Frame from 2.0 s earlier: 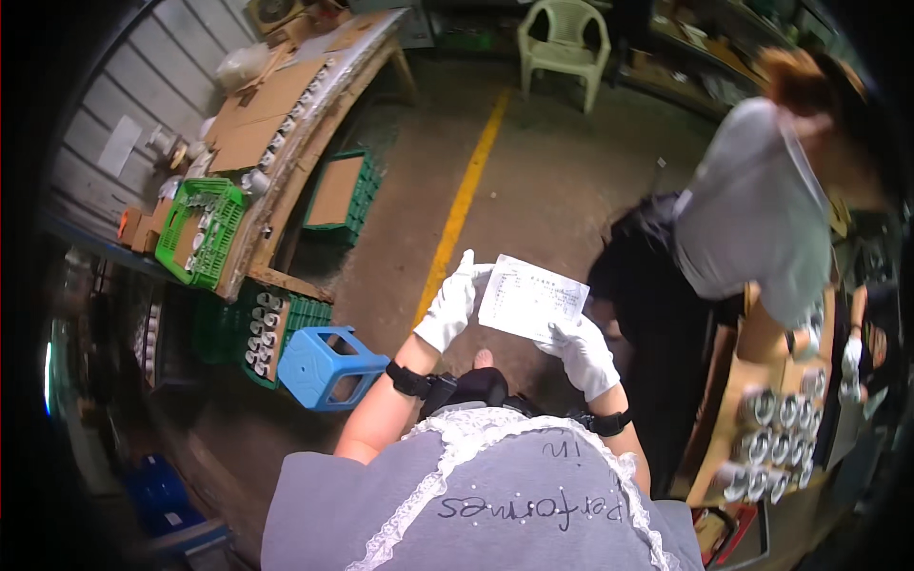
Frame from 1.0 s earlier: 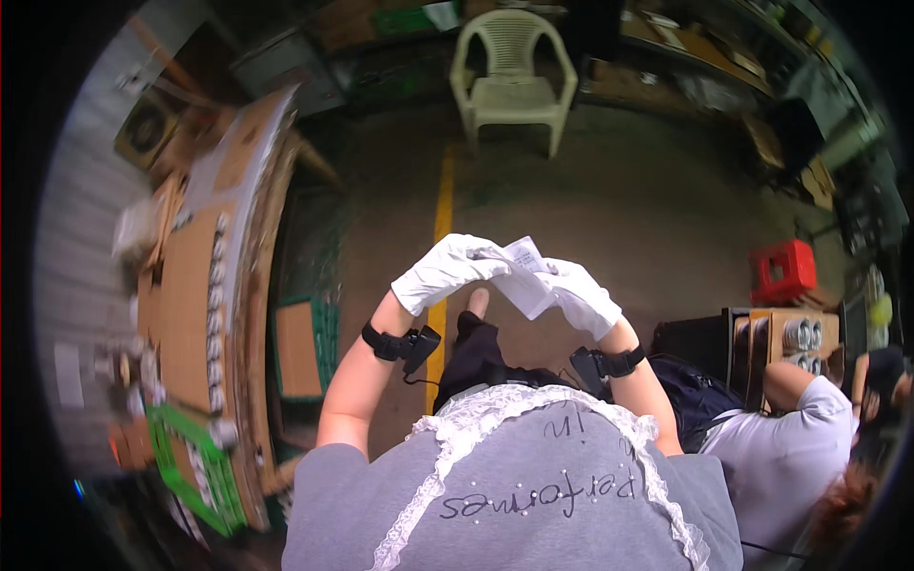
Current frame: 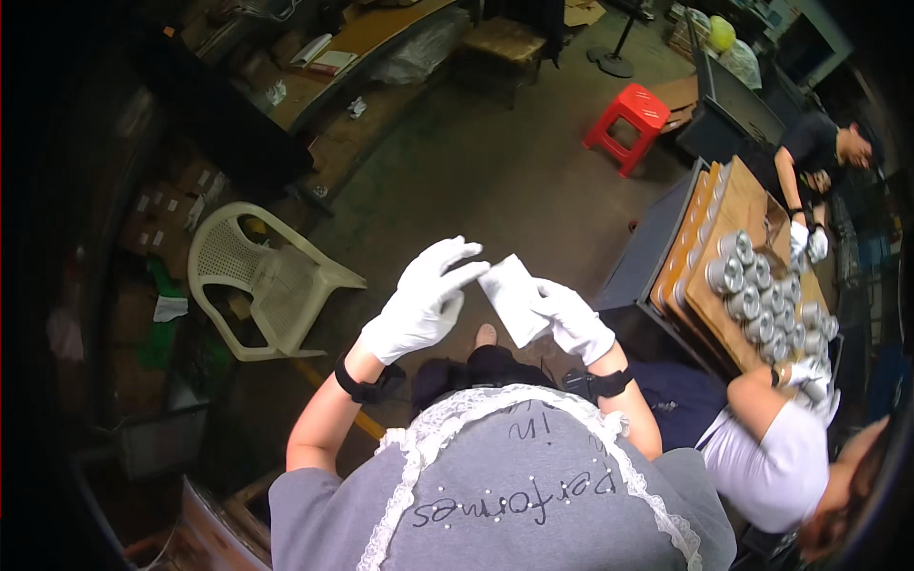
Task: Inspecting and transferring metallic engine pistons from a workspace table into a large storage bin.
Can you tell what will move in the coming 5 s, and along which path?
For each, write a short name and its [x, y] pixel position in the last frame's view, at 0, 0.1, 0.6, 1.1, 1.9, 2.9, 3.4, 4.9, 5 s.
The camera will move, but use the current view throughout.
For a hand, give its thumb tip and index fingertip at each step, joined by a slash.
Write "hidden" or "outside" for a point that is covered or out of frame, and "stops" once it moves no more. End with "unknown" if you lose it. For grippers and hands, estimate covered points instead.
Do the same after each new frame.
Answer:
white paper slip: [514, 300] [526, 264] [590, 173] [673, 171] [756, 227] [768, 252] [771, 259] [785, 235] [785, 235]
small cardboard box of tools: [775, 228] [775, 228] [775, 228] [775, 228] [775, 224] [760, 242] [759, 242] [759, 224] [761, 225]
left hand: [450, 290]/[483, 268] [480, 266]/[510, 244] [578, 166]/[590, 156] [671, 176]/[678, 170] [753, 212]/[766, 215] [738, 228]/[740, 225] [738, 228]/[740, 226] [742, 206]/[741, 204] [745, 206]/[744, 205]
right hand: [532, 300]/[515, 285] [538, 268]/[520, 255] [590, 180]/[586, 179] [665, 179]/[659, 183] [743, 237]/[741, 238] [758, 265]/[754, 283] [769, 279]/[767, 288] [733, 215]/[729, 229] [731, 213]/[726, 226]

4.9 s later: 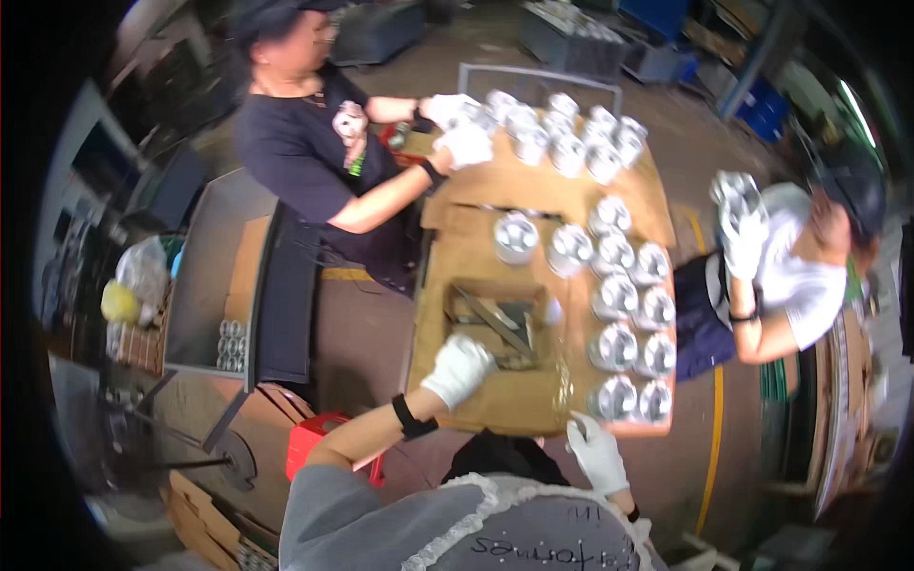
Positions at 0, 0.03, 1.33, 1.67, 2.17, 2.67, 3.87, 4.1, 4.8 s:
silver engine piston: [614, 397] [614, 397] [592, 462] [597, 460] [629, 475] [657, 488] [647, 489] [650, 485] [662, 500]
left hand: [481, 365]/[477, 366] [478, 358]/[475, 360] [581, 447]/[582, 423] [593, 470]/[601, 419] [622, 420]/[641, 424] [653, 443]/[662, 437] [630, 408]/[649, 417] [644, 430]/[655, 417] [622, 481]/[637, 439]
right hand: [575, 425]/[578, 412] [574, 429]/[576, 417] [610, 507]/[601, 497] [605, 500]/[588, 493] [643, 489]/[603, 484] [660, 500]/[611, 498] [656, 499]/[610, 507] [652, 488]/[599, 481] [681, 499]/[662, 464]

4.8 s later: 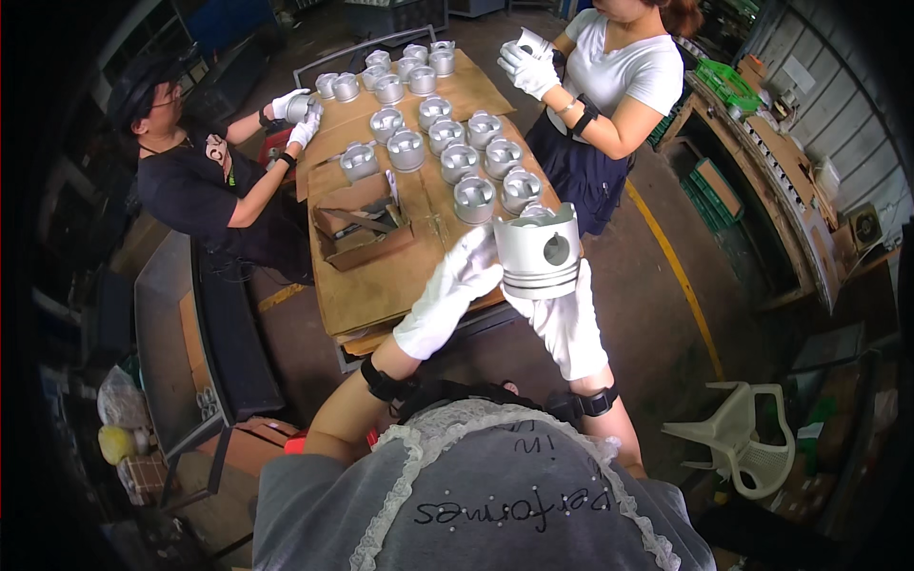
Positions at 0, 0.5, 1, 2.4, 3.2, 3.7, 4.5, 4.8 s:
silver engine piston: [537, 253] [513, 261] [558, 286] [326, 295] stops
silver engine piston: [538, 213] [538, 213] [538, 213] [538, 213] [513, 242] [528, 254] [511, 260] [484, 276]
left hand: [495, 265]/[494, 227] [495, 271]/[515, 255] [565, 325]/[520, 241] [347, 294]/[349, 291] [444, 294]/[440, 282] [515, 277]/[509, 247] [462, 281]/[461, 259] [448, 241]/[482, 240]
right hand: [582, 260]/[541, 241] [488, 298]/[586, 242] [604, 273]/[565, 252] [526, 279]/[535, 259] [544, 241]/[538, 234] [543, 277]/[533, 265] [499, 299]/[565, 209] [479, 320]/[528, 228]

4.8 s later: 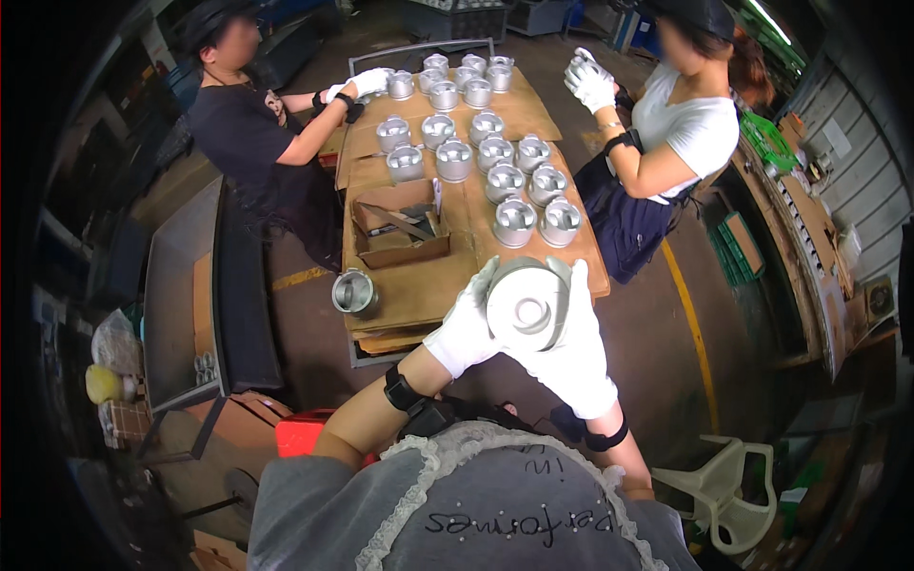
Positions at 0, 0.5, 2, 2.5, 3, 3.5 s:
silver engine piston: [526, 303] [520, 273] [549, 286] [565, 295] [583, 297] [618, 314]
left hand: [489, 261]/[522, 265] [490, 258]/[490, 241] [496, 296]/[504, 278] [556, 295]/[543, 254] [541, 286]/[559, 277] [605, 350]/[593, 269]
right hand: [508, 343]/[572, 263] [547, 316]/[535, 279] [521, 318]/[583, 279] [601, 313]/[569, 291] [631, 303]/[604, 282] [631, 281]/[594, 265]

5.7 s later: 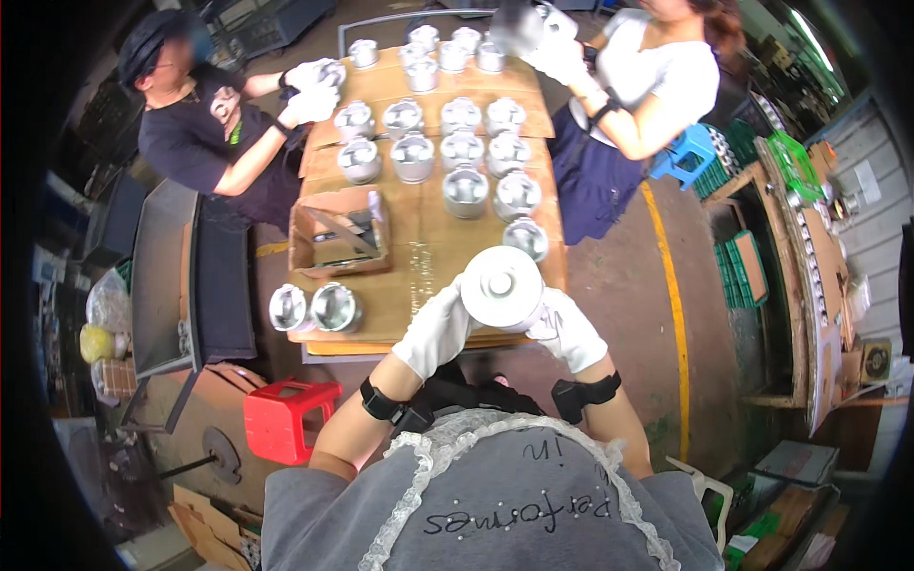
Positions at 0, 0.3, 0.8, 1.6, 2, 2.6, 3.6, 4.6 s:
silver engine piston: [501, 287] [587, 309] [652, 293] [642, 339] [643, 314] [665, 323] [601, 357] [392, 293]
left hand: [461, 276]/[485, 273] [562, 305]/[578, 295] [597, 272]/[615, 247] [612, 275]/[630, 290] [622, 255]/[632, 257] [629, 314]/[632, 276] [602, 382]/[594, 311] [415, 306]/[374, 280]
right hand: [524, 320]/[519, 305] [585, 339]/[585, 319] [679, 336]/[638, 317] [618, 369]/[696, 311] [667, 341]/[614, 333] [678, 329]/[660, 299] [622, 302]/[586, 281] [498, 246]/[528, 241]

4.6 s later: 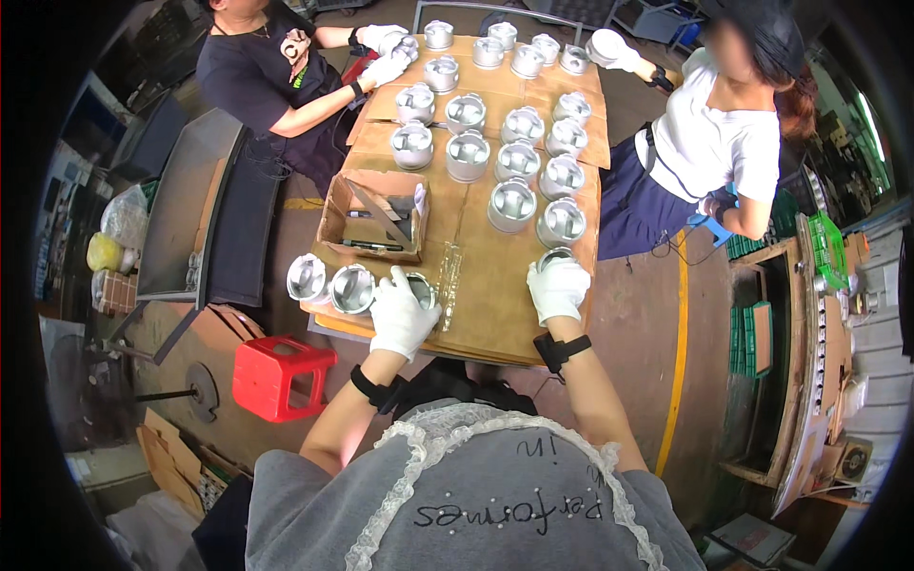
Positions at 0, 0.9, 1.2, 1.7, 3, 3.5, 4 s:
silver engine piston: [557, 266] [648, 363] [687, 378] [661, 378] [675, 374] [667, 381] [696, 412]
left hand: [434, 308]/[399, 273] [635, 318]/[649, 324] [672, 372]/[685, 357] [646, 316]/[657, 332] [651, 367]/[670, 335] [656, 335]/[688, 344] [682, 440]/[699, 368]
right hand: [530, 267]/[560, 269] [661, 380]/[653, 363] [713, 391]/[673, 360] [643, 403]/[712, 370] [640, 404]/[709, 362] [627, 403]/[719, 388] [700, 408]/[696, 368]

